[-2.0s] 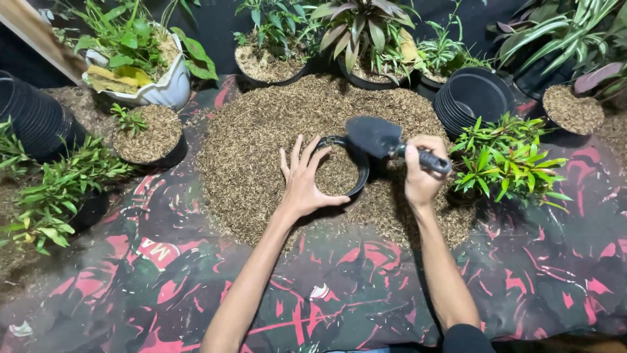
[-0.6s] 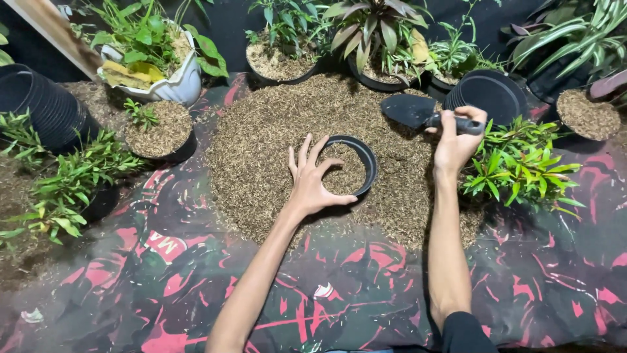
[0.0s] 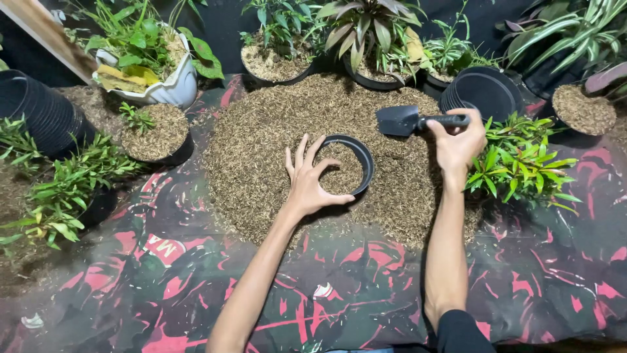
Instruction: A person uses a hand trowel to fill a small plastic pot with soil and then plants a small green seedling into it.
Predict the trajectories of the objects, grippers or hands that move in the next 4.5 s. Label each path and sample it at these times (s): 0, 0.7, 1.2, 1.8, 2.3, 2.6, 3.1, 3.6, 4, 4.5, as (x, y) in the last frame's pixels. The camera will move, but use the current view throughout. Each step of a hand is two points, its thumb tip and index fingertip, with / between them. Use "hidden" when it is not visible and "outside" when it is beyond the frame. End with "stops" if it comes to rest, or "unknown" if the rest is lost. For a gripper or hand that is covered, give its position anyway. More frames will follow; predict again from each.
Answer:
black hand trowel: (417, 122) (405, 129) (387, 126) (391, 120) (380, 128) (375, 145) (377, 165) (397, 163) (384, 150) (384, 156)
left hand: (353, 201)/(340, 167) (353, 201)/(340, 164) (355, 201)/(339, 163) (355, 201)/(333, 153) (353, 201)/(320, 137) (353, 202)/(321, 136) (354, 201)/(327, 140) stops
right hand: (432, 121)/(449, 111) (414, 141)/(423, 130) (389, 134)/(388, 126) (392, 130)/(394, 120) (392, 138)/(392, 125) (393, 155)/(393, 142) (395, 171)/(394, 152) (416, 137)/(416, 141) (402, 135)/(406, 137) (395, 147)/(403, 149)

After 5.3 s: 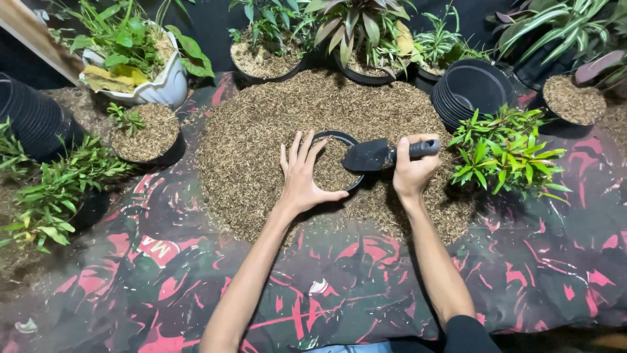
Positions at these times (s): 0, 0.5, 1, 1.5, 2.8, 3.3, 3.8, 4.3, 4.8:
black hand trowel: (388, 154) (380, 156) (369, 157) (375, 169) (416, 135) (419, 117) (405, 117) (405, 119) (384, 122)
right hand: (402, 139)/(408, 144) (390, 137)/(397, 144) (382, 145)/(390, 154) (388, 150)/(396, 158) (431, 117)/(431, 124) (430, 100)/(429, 109) (410, 118)/(425, 110) (417, 131)/(414, 119) (389, 130)/(389, 120)

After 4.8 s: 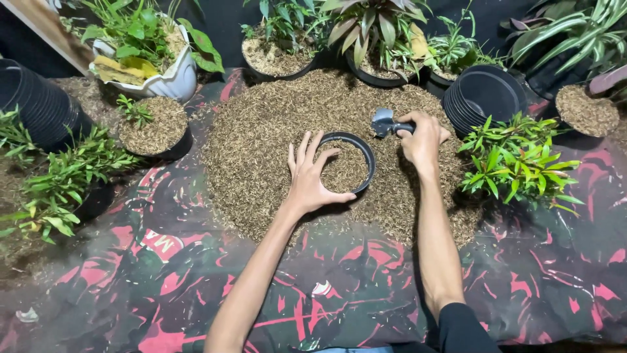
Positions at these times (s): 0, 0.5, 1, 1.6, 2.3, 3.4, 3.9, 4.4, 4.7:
black hand trowel: (394, 126) (382, 138) (375, 153) (397, 151) (379, 149) (391, 153) (383, 115) (381, 100) (377, 125)
left hand: (355, 199)/(340, 152) (354, 200)/(323, 131) (354, 199)/(332, 134) (354, 199)/(339, 147) (355, 198)/(336, 142) (353, 197)/(334, 163) (350, 199)/(329, 166) (351, 199)/(332, 162) (352, 199)/(332, 160)
right hand: (399, 134)/(399, 124) (394, 145)/(393, 133) (393, 163)/(390, 150) (410, 135)/(411, 137) (391, 138)/(396, 140) (401, 144)/(407, 147) (397, 109)/(401, 110) (381, 111)/(380, 107) (379, 143)/(380, 139)

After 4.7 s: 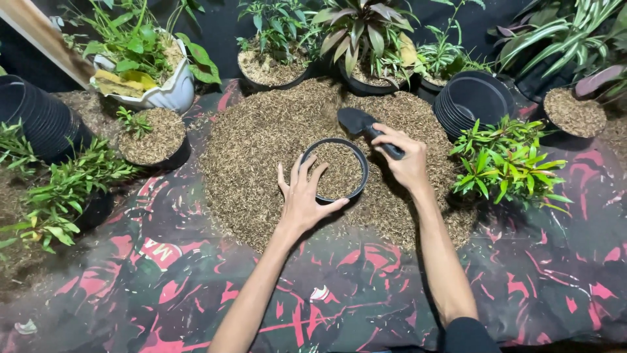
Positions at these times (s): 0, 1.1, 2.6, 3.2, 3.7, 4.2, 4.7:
black hand trowel: (370, 131) (383, 135) (376, 151) (380, 156) (386, 136) stops
left hand: (348, 204)/(327, 166) (351, 204)/(329, 155) (348, 203)/(322, 152) (349, 203)/(327, 156) (350, 204)/(328, 156) (348, 195)/(332, 159) (334, 172)/(335, 152)
right hand: (374, 148)/(374, 145) (390, 144)/(390, 136) (398, 159)/(396, 147) (401, 164)/(397, 155) (365, 158)/(356, 150) (347, 176)/(338, 170) (344, 177)/(340, 174)

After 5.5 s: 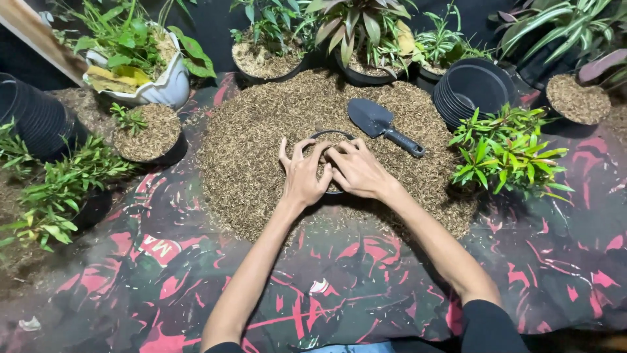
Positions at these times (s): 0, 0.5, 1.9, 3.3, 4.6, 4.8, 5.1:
left hand: (328, 167)/(330, 144) (329, 167)/(329, 144) (327, 165)/(323, 154) stops

